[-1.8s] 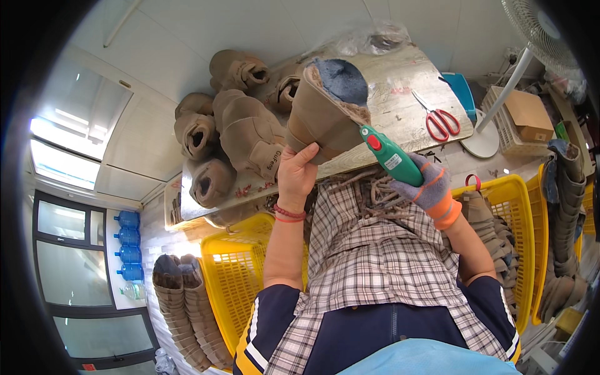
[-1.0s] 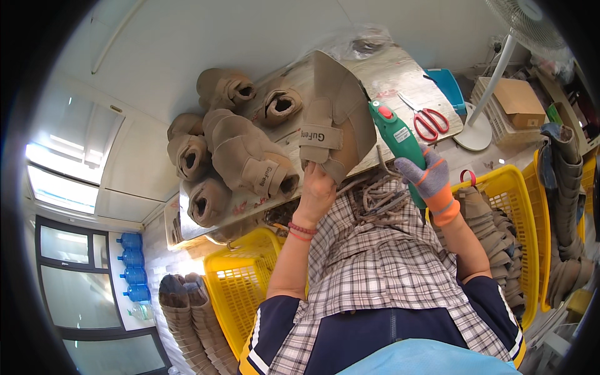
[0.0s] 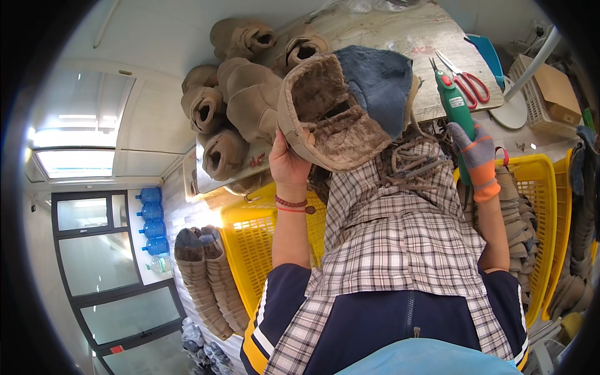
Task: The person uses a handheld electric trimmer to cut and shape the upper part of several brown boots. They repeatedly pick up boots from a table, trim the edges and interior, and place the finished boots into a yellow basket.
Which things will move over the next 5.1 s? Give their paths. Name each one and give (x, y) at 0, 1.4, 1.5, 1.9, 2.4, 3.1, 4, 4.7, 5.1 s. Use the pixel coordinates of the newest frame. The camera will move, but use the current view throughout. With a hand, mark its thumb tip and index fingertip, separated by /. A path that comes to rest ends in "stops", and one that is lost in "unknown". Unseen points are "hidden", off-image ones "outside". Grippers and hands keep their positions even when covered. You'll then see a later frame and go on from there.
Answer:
green electric trimmer: (455, 108) (403, 48) (405, 44) (406, 63) stops
brown fur-lined boot upper: (345, 108) (305, 36) (316, 30) (382, 95) (400, 52) (326, 27) (326, 27) (362, 16) (399, 45)
brown fur-lined boot upper: (304, 51) (293, 37) (301, 32) (347, 115) (358, 69) (312, 44) (312, 44) (365, 41) (361, 57)
long stack of nested brown boot uppers: (251, 98) (251, 98) (251, 98) (251, 98) (251, 98) (246, 111) (254, 139) (300, 123) (298, 121)
left hand: (275, 133)/(288, 121) (304, 47)/(301, 51) (308, 40)/(306, 41) (338, 104)/(337, 105) (335, 133)/(309, 130) (298, 159)/(282, 152) (225, 199)/(228, 181) (237, 182)/(250, 168) (240, 178)/(250, 165)
right hand: (450, 127)/(456, 121) (406, 68)/(416, 52) (400, 63)/(416, 45) (353, 122)/(350, 102) (353, 80)/(355, 65) (290, 74)/(289, 69) (280, 103)/(273, 92) (366, 41)/(367, 25) (368, 42)/(372, 32)

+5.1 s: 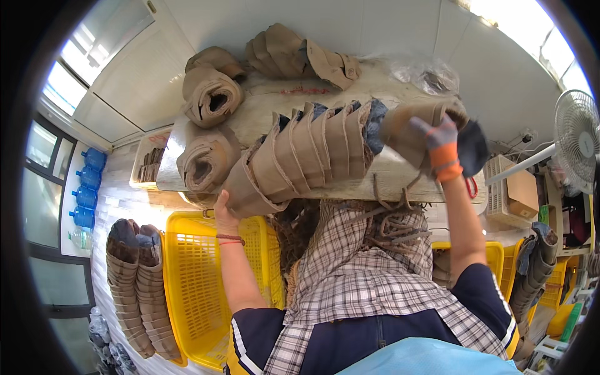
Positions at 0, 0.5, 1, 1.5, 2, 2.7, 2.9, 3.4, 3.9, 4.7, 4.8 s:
brown fur-lined boot upper: (442, 139) (406, 139) (401, 121) (394, 124) (398, 122) (409, 132) (409, 132) (409, 132) hidden hidden hidden
brown fur-lined boot upper: (411, 134) (379, 146) (377, 127) (372, 129) (375, 127) hidden hidden hidden hidden hidden hidden
long stack of nested brown boot uppers: (302, 155) (304, 159) (309, 149) (304, 136) (309, 128) (322, 127) (322, 127) (327, 127) (336, 130) (344, 128) (345, 125)
short stack of nested brown boot uppers: (207, 161) (207, 161) (207, 161) (207, 161) (205, 158) (185, 214) (324, 213) (461, 146) (415, 123) (421, 133) (421, 133)
left hand: (221, 189)/(233, 178) (222, 183)/(233, 172) (226, 162)/(253, 152) (237, 149)/(248, 153) (217, 178)/(208, 176) (167, 265)/(152, 242) (272, 251)/(262, 220) (356, 94)/(339, 72) (348, 103)/(335, 98) (289, 122)/(306, 98) (285, 121)/(308, 104)
right hand: (413, 120)/(418, 113) (384, 152)/(376, 134) (381, 130)/(371, 114) (375, 118)/(372, 118) (385, 123)/(385, 124) (286, 241)/(281, 191) (311, 266)/(305, 213) (432, 142)/(442, 144) (396, 122)/(394, 119) (406, 125)/(409, 122) (405, 125)/(407, 122)

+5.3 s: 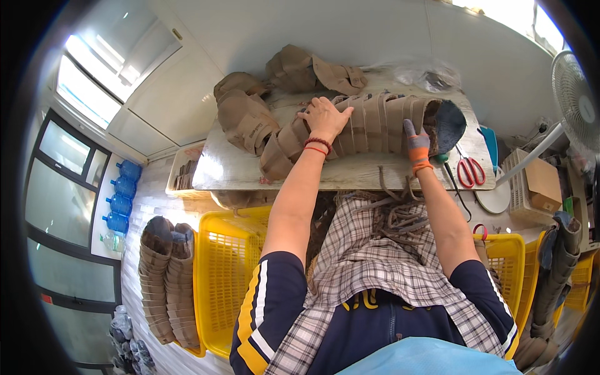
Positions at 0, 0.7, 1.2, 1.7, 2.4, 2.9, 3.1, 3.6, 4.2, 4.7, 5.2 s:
brown boot upper with blue lining: (300, 69) (300, 69) (300, 69) (300, 69) (300, 69) (300, 69) (300, 69) (303, 70) (311, 59) (303, 78) (299, 86)
small bunch of nested brown boot uppers: (279, 68) (279, 68) (279, 68) (279, 68) (279, 68) (279, 68) (276, 66) (282, 68) (291, 66) (276, 68) (264, 74)
left hand: (346, 109)/(322, 103) (361, 110)/(374, 103) (400, 108)/(392, 89) (272, 94)/(237, 87) (226, 114)/(224, 110) (282, 76)/(271, 75) (306, 69)/(279, 77) (287, 73)/(271, 82) (298, 68)/(294, 71) (280, 63)/(270, 62) (294, 75)/(286, 78)
right hand: (405, 122)/(410, 120) (402, 122)/(407, 120) (413, 124)/(409, 124) (417, 131)/(416, 127) (427, 136)/(425, 130) (427, 136)/(428, 129) (430, 141)/(432, 129) (447, 160)/(458, 142) (440, 165)/(443, 151) (437, 168)/(441, 153) (430, 173)/(429, 161)

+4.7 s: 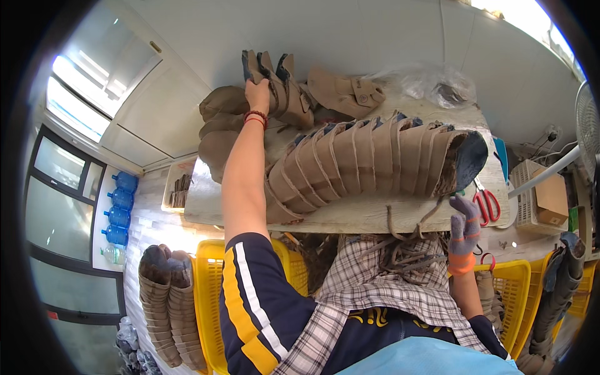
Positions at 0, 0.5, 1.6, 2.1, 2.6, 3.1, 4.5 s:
long stack of nested brown boot uppers: (366, 161) (366, 161) (366, 161) (366, 154) (373, 160) (360, 157) (345, 189)
short stack of nested brown boot uppers: (445, 161) (445, 161) (445, 161) (424, 151) hidden hidden hidden
brown boot upper with blue lining: (295, 96) (291, 106) (270, 121) stops
small bunch of nested brown boot uppers: (263, 82) (250, 92) (464, 222) (498, 193) (467, 165) (469, 165) (462, 175)
left hand: (268, 78)/(255, 76) (284, 92)/(275, 96) (414, 256)/(420, 247) (389, 115)/(380, 93) (389, 130)/(383, 129) (257, 208)/(252, 211) (253, 204)/(267, 192)
right hand: (453, 216)/(458, 198) (444, 219)/(444, 205) (429, 220)/(431, 193) (465, 171)/(474, 169) (439, 162)/(435, 151) (449, 151)/(444, 144) (454, 155)/(445, 137)

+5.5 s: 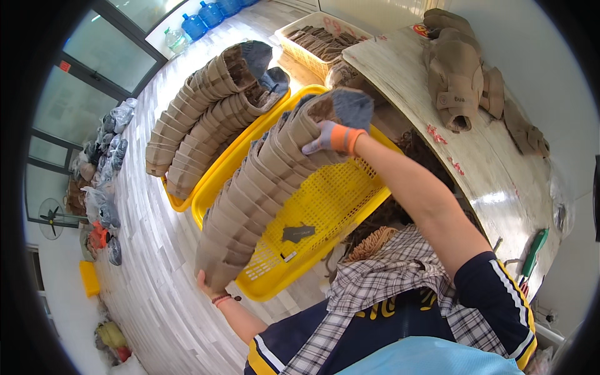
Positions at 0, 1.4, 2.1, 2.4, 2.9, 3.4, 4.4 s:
long stack of nested brown boot uppers: (267, 178) (369, 187) stops
nested brown boot uppers with logo strap: (456, 89) (456, 89) (451, 77) (470, 121) (533, 209) (531, 212) (533, 231)
nested brown boot uppers with logo strap: (454, 52) (454, 52) (454, 52) (454, 52) (442, 62) (426, 52) (512, 196)
left hand: (199, 272)/(207, 255) (459, 157)/(463, 140) (428, 105)/(426, 95) (431, 122)/(427, 116) (474, 106)/(468, 96) (425, 84)/(407, 79) (503, 159)/(502, 162)
right hand: (312, 150)/(311, 135) (492, 283)/(500, 277) (457, 115)/(462, 103) (439, 160)/(441, 128) (520, 210)/(528, 207) (516, 209)/(521, 204) (527, 216)/(527, 198)

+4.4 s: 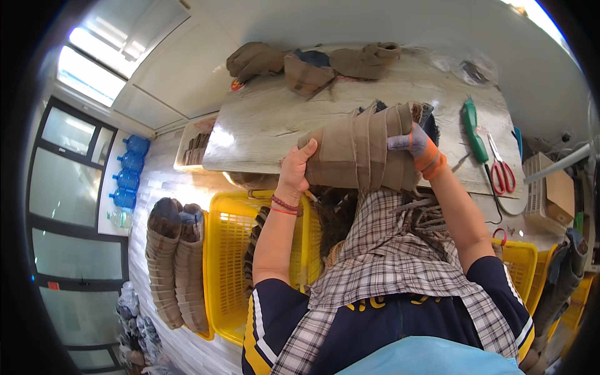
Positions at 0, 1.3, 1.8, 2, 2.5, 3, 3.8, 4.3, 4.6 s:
nested brown boot uppers with logo strap: (403, 145) (428, 125) (428, 125) (428, 125) hidden hidden hidden hidden hidden
nested brown boot uppers with logo strap: (347, 152) (374, 132) (374, 132) (374, 132) (374, 132) (374, 132) (375, 129) (369, 130) (369, 130)
brown boot upper with strap: (366, 61) (366, 61) (359, 56) (349, 50) (397, 62) (515, 137) (459, 129) stops
brown boot upper with blue lining: (308, 73) (308, 68) (326, 59) (315, 60) (334, 67) (475, 118) (435, 128) stops
left hand: (312, 139)/(326, 134) (287, 79)/(291, 80) (313, 72)/(316, 67) (295, 74)/(300, 67) (293, 63)/(311, 55) (443, 73)/(433, 74) (366, 88)/(367, 92) (261, 49)/(233, 43) (270, 66)/(248, 59)
right hand: (386, 142)/(378, 125) (395, 43)/(407, 58) (363, 49)/(364, 53) (351, 38)/(353, 37) (363, 65)/(355, 48) (487, 116)/(484, 111) (438, 131)/(432, 121) (457, 168)/(462, 154) (458, 168)/(463, 155)

